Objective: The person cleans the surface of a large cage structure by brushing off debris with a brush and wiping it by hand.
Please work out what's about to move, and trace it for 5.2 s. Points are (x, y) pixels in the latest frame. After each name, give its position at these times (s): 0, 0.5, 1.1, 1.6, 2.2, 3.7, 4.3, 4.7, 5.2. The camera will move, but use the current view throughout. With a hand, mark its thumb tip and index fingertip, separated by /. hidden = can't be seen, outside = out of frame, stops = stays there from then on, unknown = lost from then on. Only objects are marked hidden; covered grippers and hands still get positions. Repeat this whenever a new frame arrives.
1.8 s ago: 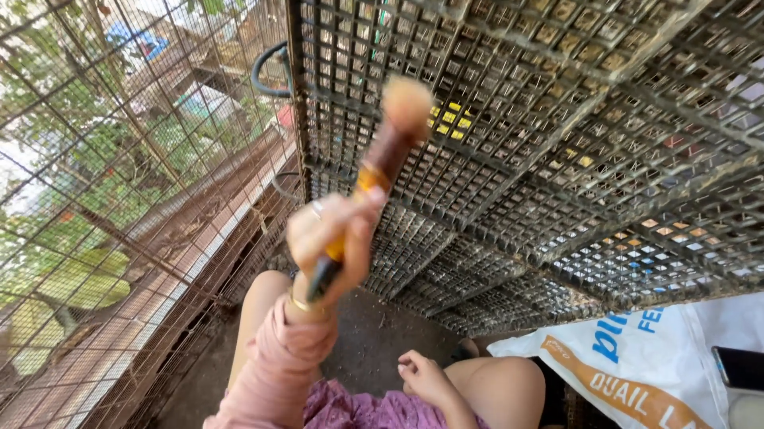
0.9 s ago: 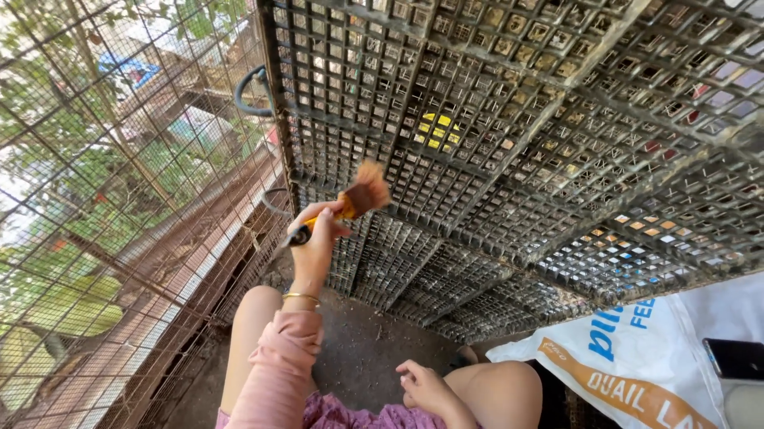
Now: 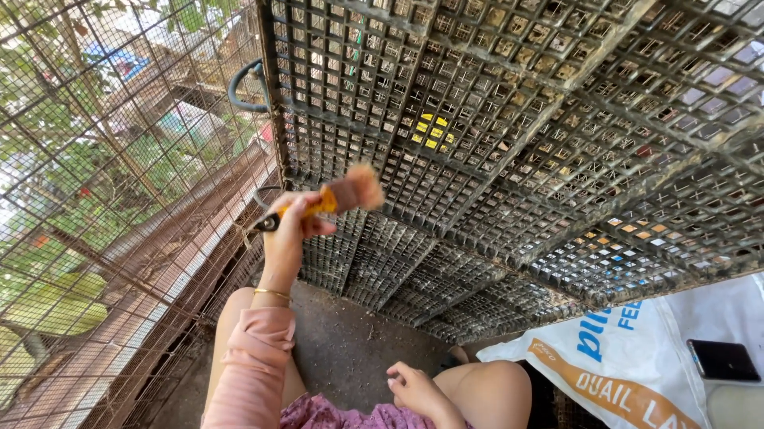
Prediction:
paintbrush with yellow and black handle: (325, 201) (322, 231) (325, 238) (334, 191) (327, 185) (315, 234) (308, 211) (315, 188) (330, 251)
left hand: (308, 202)/(319, 203) (304, 228)/(318, 223) (308, 231)/(319, 229) (313, 194)/(325, 193) (312, 193)/(327, 194) (315, 229)/(319, 228) (324, 221)/(324, 226) (327, 202)/(328, 190) (332, 252)/(339, 249)

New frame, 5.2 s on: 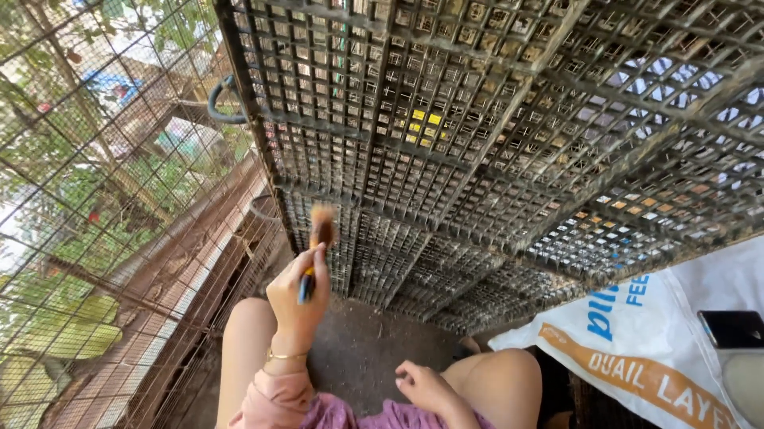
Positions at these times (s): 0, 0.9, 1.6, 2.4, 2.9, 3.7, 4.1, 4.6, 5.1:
paintbrush with yellow and black handle: (315, 250) (407, 220) (436, 220) (414, 166) (456, 208) (404, 198) (453, 130) (439, 190) (533, 133)
left hand: (317, 252)/(324, 248) (405, 244)/(420, 229) (432, 241)/(442, 232) (415, 184)/(427, 177) (452, 220)/(465, 216) (391, 183)/(401, 189) (438, 149)/(457, 148) (428, 197)/(436, 203) (535, 157)/(545, 154)

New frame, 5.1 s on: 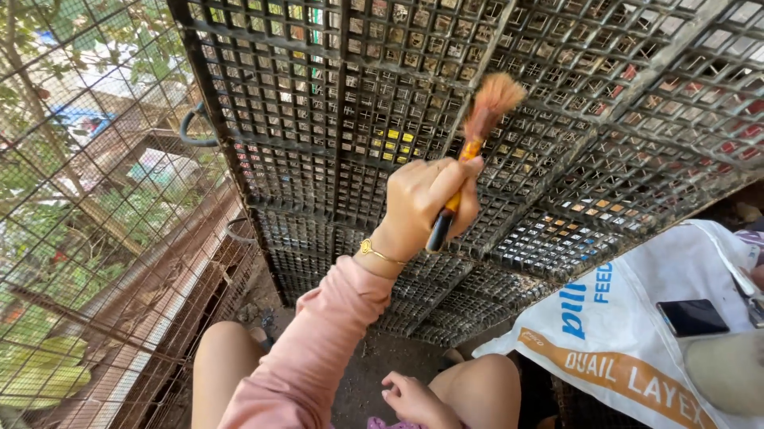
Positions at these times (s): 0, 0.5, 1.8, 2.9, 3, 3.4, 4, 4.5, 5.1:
paintbrush with yellow and black handle: (468, 154) (443, 236) (404, 156) (368, 191) (329, 198) (450, 178) (439, 199) (415, 223) (387, 197)
left hand: (471, 174)/(480, 171) (444, 248)/(445, 250) (380, 142)/(394, 150) (365, 209)/(377, 203) (332, 215)/(344, 210) (446, 197)/(457, 190) (429, 220)/(442, 213) (409, 241)/(419, 233) (384, 211)/(391, 212)
right hand: (384, 393)/(384, 388) (380, 397)/(380, 391) (387, 403)/(389, 403) (388, 400)/(386, 398) stops

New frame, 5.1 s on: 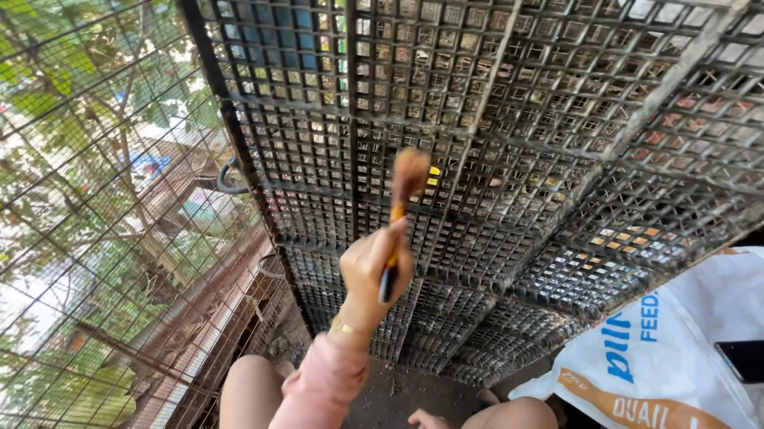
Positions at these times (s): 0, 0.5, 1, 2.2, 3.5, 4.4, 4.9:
paintbrush with yellow and black handle: (398, 218) (439, 208) (331, 234) (429, 195) (382, 244) (383, 235) (372, 252)
left hand: (395, 232)/(402, 232) (431, 225)/(441, 222) (326, 242)/(336, 240) (427, 205)/(427, 216) (374, 257)/(384, 258) (386, 242)/(391, 249) (367, 260)/(377, 263)

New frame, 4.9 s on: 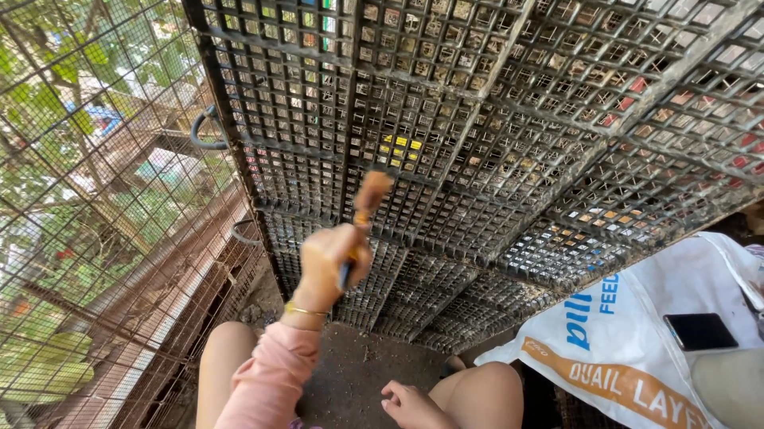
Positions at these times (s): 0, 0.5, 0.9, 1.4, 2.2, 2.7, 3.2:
paintbrush with yellow and black handle: (359, 226) (419, 251) (357, 224) (370, 219) (384, 215) (398, 204) (411, 364)
left hand: (354, 234)/(364, 238) (413, 262)/(418, 271) (351, 225)/(354, 239) (367, 222)/(367, 237) (389, 222)/(387, 221) (402, 205)/(404, 210) (419, 364)/(407, 357)
right hand: (383, 399)/(384, 398) (382, 401)/(381, 396) (385, 404)/(386, 405) (383, 402)/(382, 400) (387, 402)/(387, 401) (388, 400)/(389, 398) (400, 383)/(406, 376)

